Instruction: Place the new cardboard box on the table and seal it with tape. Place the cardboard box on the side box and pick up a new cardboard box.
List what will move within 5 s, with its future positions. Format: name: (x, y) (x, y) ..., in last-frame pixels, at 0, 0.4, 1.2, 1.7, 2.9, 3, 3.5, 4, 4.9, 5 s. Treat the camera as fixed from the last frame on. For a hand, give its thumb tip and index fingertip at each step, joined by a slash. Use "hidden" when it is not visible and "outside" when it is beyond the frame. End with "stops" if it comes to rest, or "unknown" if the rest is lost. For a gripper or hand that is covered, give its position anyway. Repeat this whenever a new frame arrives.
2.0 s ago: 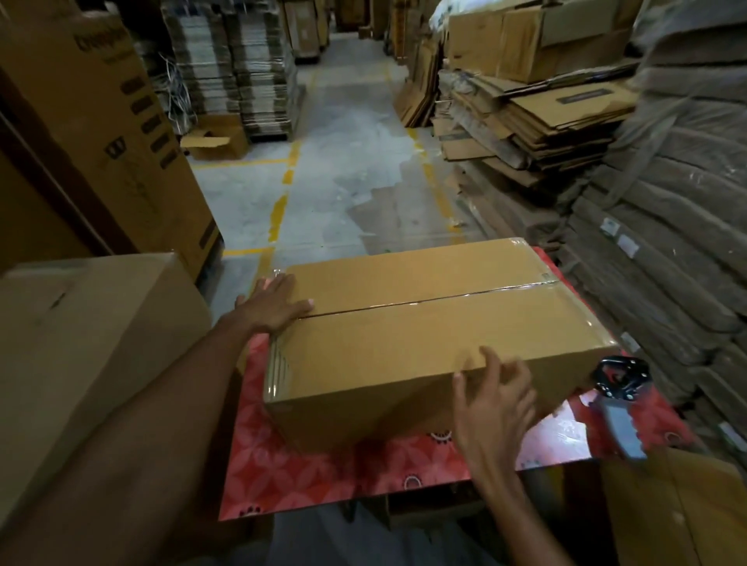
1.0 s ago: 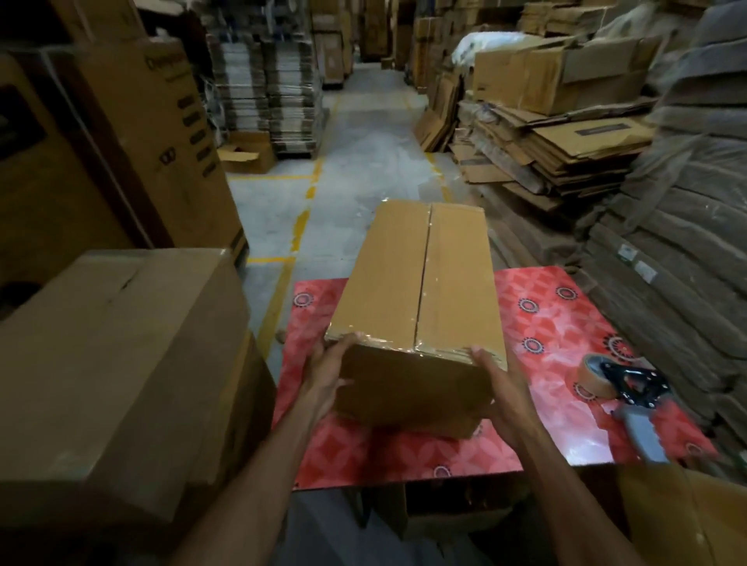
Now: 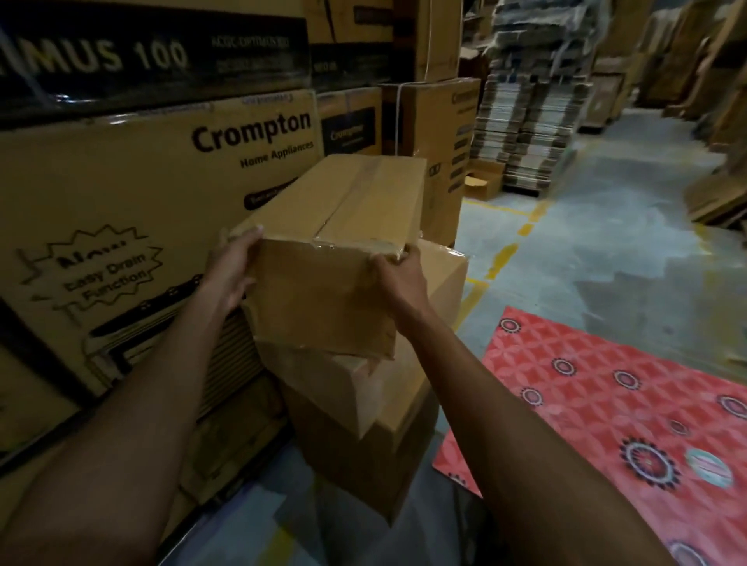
cardboard box with handwriting: outside outside outside outside outside outside (713, 437) (677, 436) outside outside
left hand: (259, 222)/(237, 225) (443, 333)/(444, 326) outside outside outside outside (699, 468)/(639, 424) (727, 455)/(665, 393) outside outside
right hand: (375, 249)/(396, 240) (497, 311)/(496, 307) outside outside unknown

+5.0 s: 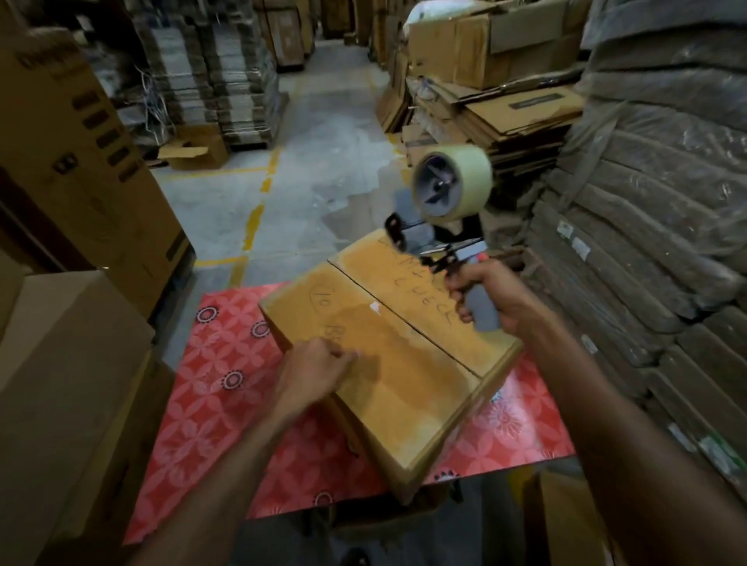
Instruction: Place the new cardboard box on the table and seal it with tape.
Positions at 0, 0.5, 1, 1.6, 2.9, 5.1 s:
cardboard box with handwriting: (394, 344) (425, 362) (425, 362) (425, 362) (425, 362) (369, 309)
handheld tape dispenser: (446, 228) (377, 259) (371, 251) (378, 273) (373, 267) (426, 303)
left hand: (357, 344)/(349, 364) (330, 276)/(340, 279) (323, 273)/(324, 271) (320, 248)/(320, 255) (341, 273)/(338, 270) (394, 299)/(360, 261)
right hand: (452, 286)/(454, 288) (376, 314)/(374, 308) (366, 298)/(366, 295) (386, 310)/(390, 312) (398, 306)/(399, 307) (467, 347)/(451, 356)

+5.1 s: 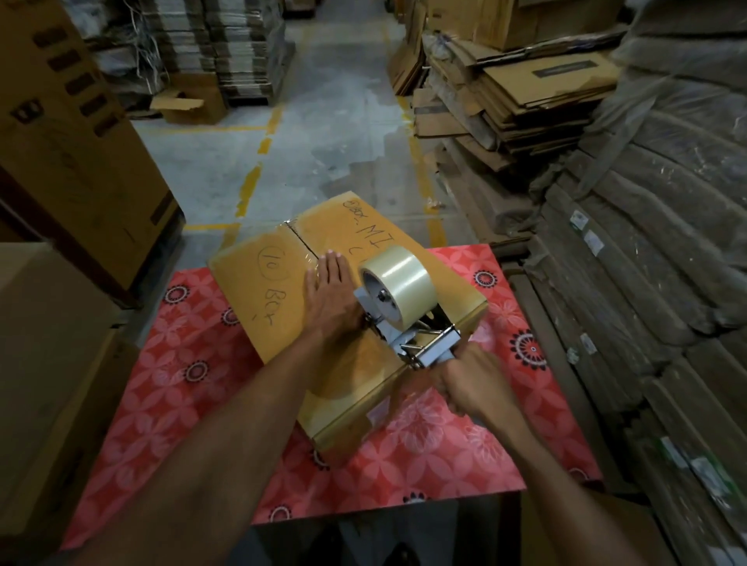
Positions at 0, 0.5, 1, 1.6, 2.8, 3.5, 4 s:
cardboard box with handwriting: (344, 309) (346, 314) (335, 301) (322, 295) stops
handheld tape dispenser: (406, 313) (462, 369) (431, 354) (416, 349) (512, 385) (522, 392) (522, 392)
left hand: (372, 301)/(337, 253) (374, 274)/(335, 252) (384, 327)/(371, 272) (386, 302)/(372, 268) (400, 345)/(378, 292) (281, 219)/(282, 204) (281, 219)/(280, 204)
right hand: (447, 375)/(429, 378) (495, 443)/(504, 467) (461, 440)/(465, 445) (436, 431)/(441, 436) (516, 419)/(545, 405) (281, 238)/(287, 217) (292, 270)/(300, 244)

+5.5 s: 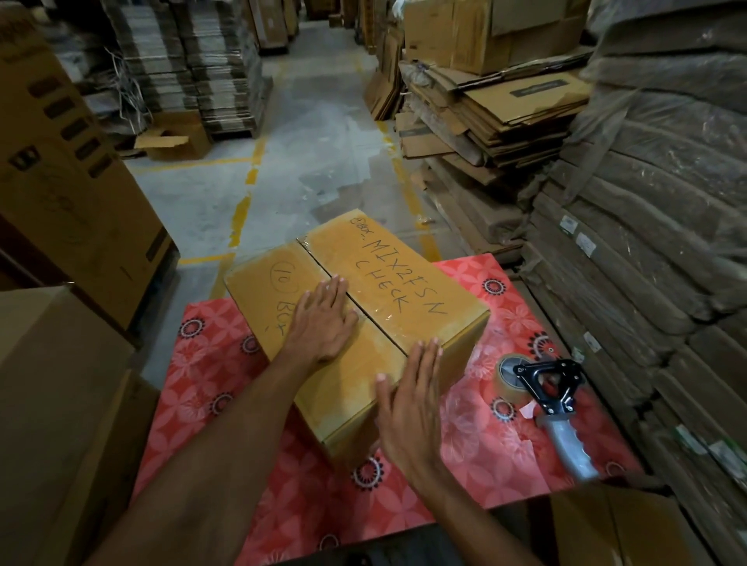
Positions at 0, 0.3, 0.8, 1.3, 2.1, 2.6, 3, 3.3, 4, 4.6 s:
cardboard box with handwriting: (356, 321) (337, 338) (309, 382) (336, 364) stops
handheld tape dispenser: (549, 394) (549, 394) (549, 394) (542, 386) (502, 248) (449, 270) (451, 268) (480, 302) (453, 283) (438, 273)
left hand: (354, 306)/(341, 276) (342, 319)/(320, 291) (400, 371)/(381, 326) (445, 349)/(426, 308) (432, 235)/(441, 266) (401, 270)/(405, 283) (404, 278)/(408, 274) (404, 247)/(398, 252) (403, 246)/(397, 254) (404, 276)/(405, 262)
right hand: (386, 372)/(422, 343) (386, 376)/(424, 333) (420, 355)/(417, 324) (542, 436)/(555, 434) (489, 315)/(493, 317) (443, 331)/(450, 329) (446, 321)/(450, 322) (464, 352)/(468, 354) (448, 329)/(448, 330) (445, 316)/(444, 319)

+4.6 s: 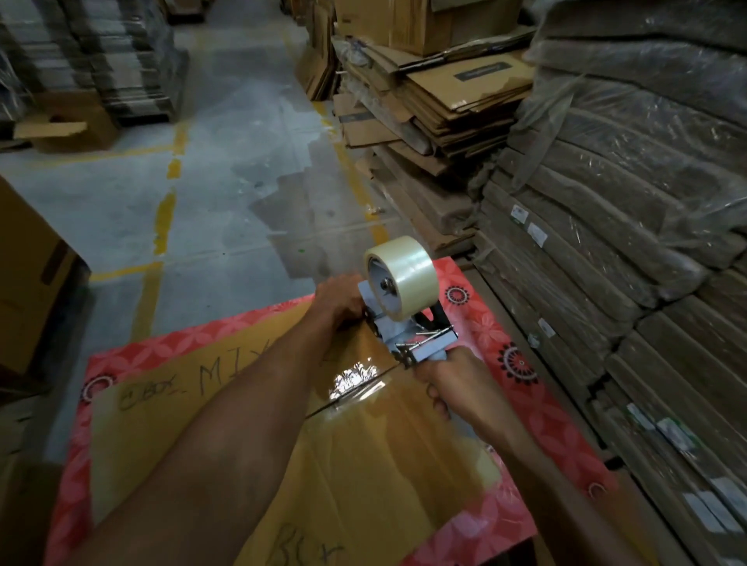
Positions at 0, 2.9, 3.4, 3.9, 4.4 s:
handheld tape dispenser: (404, 309) (508, 453) (529, 393) (499, 393) (511, 397)
left hand: (362, 308)/(361, 289) (480, 391)/(445, 398) (491, 429)/(459, 402) (437, 345)/(419, 314) (338, 270)/(341, 262)
right hand: (419, 373)/(418, 377) (510, 523)/(538, 543) (531, 479)/(533, 481) (521, 404)/(540, 396) (339, 292)/(343, 259)

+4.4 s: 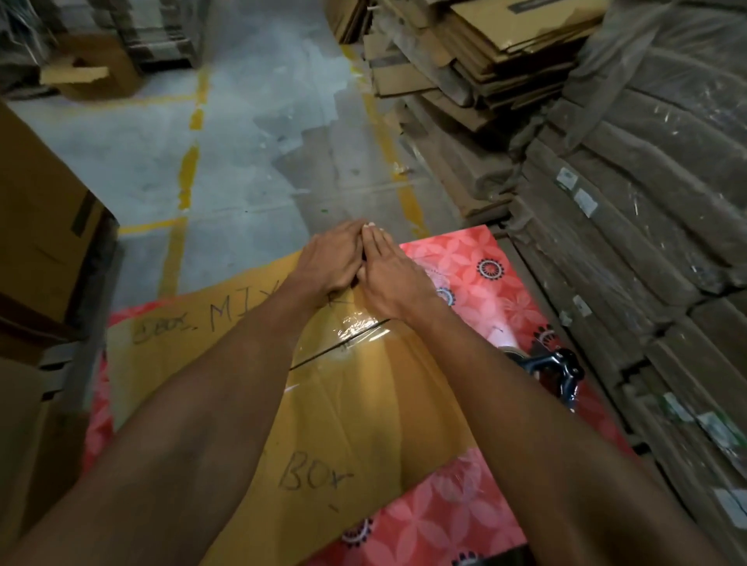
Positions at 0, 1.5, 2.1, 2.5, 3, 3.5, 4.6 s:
cardboard box with handwriting: (286, 391) (286, 391) (277, 392) (291, 406) (273, 493) (300, 517) (310, 475)
handheld tape dispenser: (549, 371) (549, 371) (549, 371) (549, 371) (549, 371) (532, 374) (576, 270)
left hand: (363, 239)/(366, 229) (401, 307)/(397, 265) (204, 333)/(185, 296) (227, 489)/(190, 482) (349, 497)/(338, 428) (459, 504)/(450, 425) (463, 263)/(484, 309)
right hand: (363, 263)/(369, 226) (469, 439)/(515, 401) (329, 441)/(415, 366) (306, 449)/(322, 434) outside (595, 470)/(587, 456) (558, 426)/(556, 406)

